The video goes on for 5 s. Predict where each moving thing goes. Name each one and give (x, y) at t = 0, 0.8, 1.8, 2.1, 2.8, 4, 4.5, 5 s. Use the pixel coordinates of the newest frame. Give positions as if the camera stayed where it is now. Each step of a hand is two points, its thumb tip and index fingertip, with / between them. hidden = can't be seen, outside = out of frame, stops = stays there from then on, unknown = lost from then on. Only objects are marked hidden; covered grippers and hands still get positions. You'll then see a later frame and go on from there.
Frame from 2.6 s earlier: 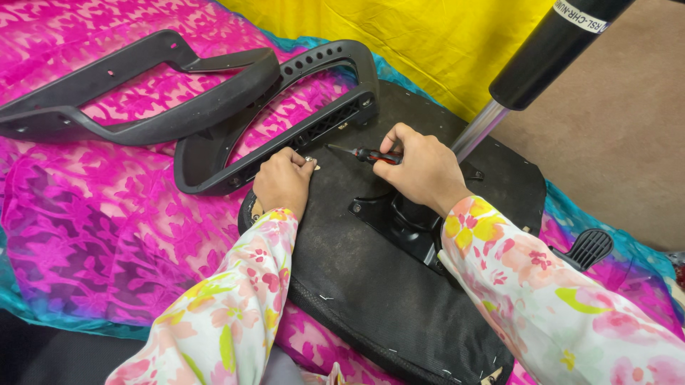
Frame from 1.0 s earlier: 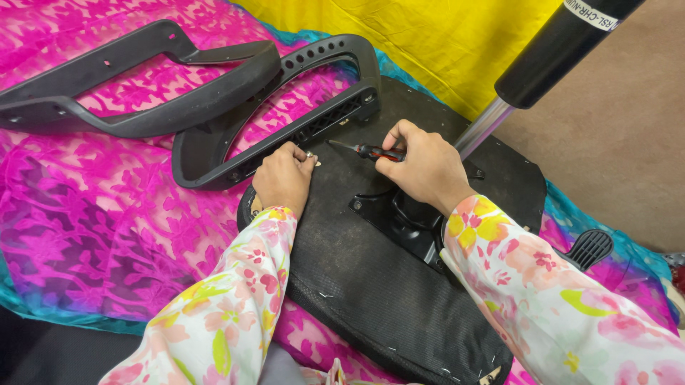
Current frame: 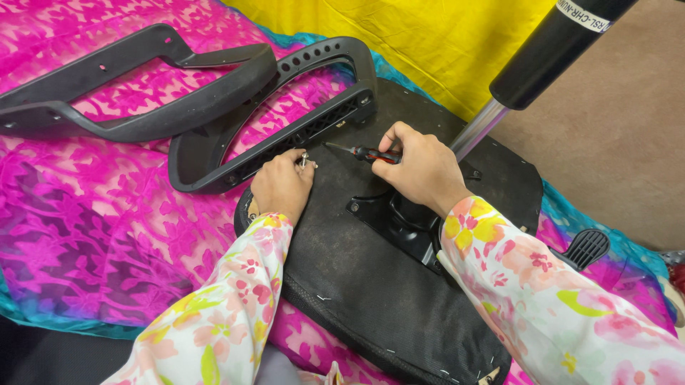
red and black screwdriver: (372, 155) (375, 155) (375, 154) (374, 153) (393, 166) (506, 291) (500, 233) (427, 123)
small metal screw: (303, 159) (307, 159) (309, 154) (312, 158) (324, 181) hidden hidden hidden
left hand: (311, 163)/(303, 155) (312, 160)/(300, 166) (315, 159)/(305, 163) (319, 164)/(310, 168) (333, 184)/(329, 189) (480, 271)/(475, 267) (417, 219)/(419, 215) (321, 159)/(310, 124)
right hand: (377, 164)/(389, 151) (378, 164)/(392, 151) (378, 163)/(391, 150) (378, 163)/(389, 149) (411, 182)/(425, 170) (516, 335)/(515, 312) (522, 266)/(517, 245) (438, 137)/(448, 120)

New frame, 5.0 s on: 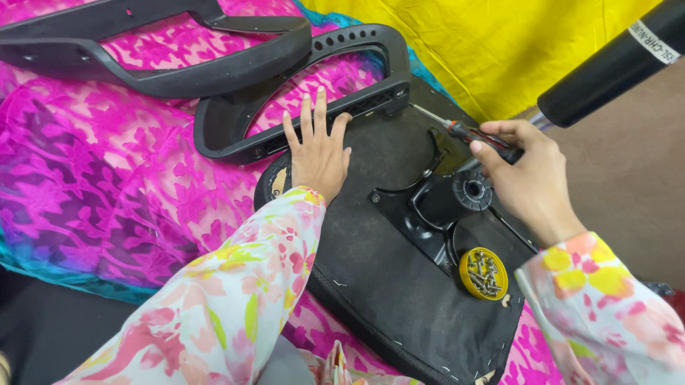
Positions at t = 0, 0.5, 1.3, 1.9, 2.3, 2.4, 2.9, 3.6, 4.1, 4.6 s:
red and black screwdriver: (467, 133) (425, 140) (422, 141) (417, 144) (419, 141) (414, 144) (415, 146) (430, 136) (422, 140) (419, 142)
black plastic armrest with holes: (327, 120) (328, 118) (293, 54) (277, 81) (245, 98) (245, 98) (243, 96) (171, 107) (158, 120) (160, 123)
left hand: (349, 151)/(345, 115) (342, 136)/(344, 118) (297, 97)/(308, 50) (324, 138)/(277, 86) (306, 125)/(244, 102) (305, 125)/(247, 96) (339, 126)/(305, 80) (265, 156)/(230, 107) (298, 175)/(265, 119) (347, 170)/(323, 130)
right hand: (477, 148)/(488, 132) (433, 143)/(440, 137) (426, 144)/(438, 136) (423, 147)/(434, 140) (423, 145)/(434, 137) (423, 145)/(434, 138) (423, 148)/(434, 142) (439, 142)/(449, 136) (430, 143)/(442, 136) (431, 141)/(444, 132)

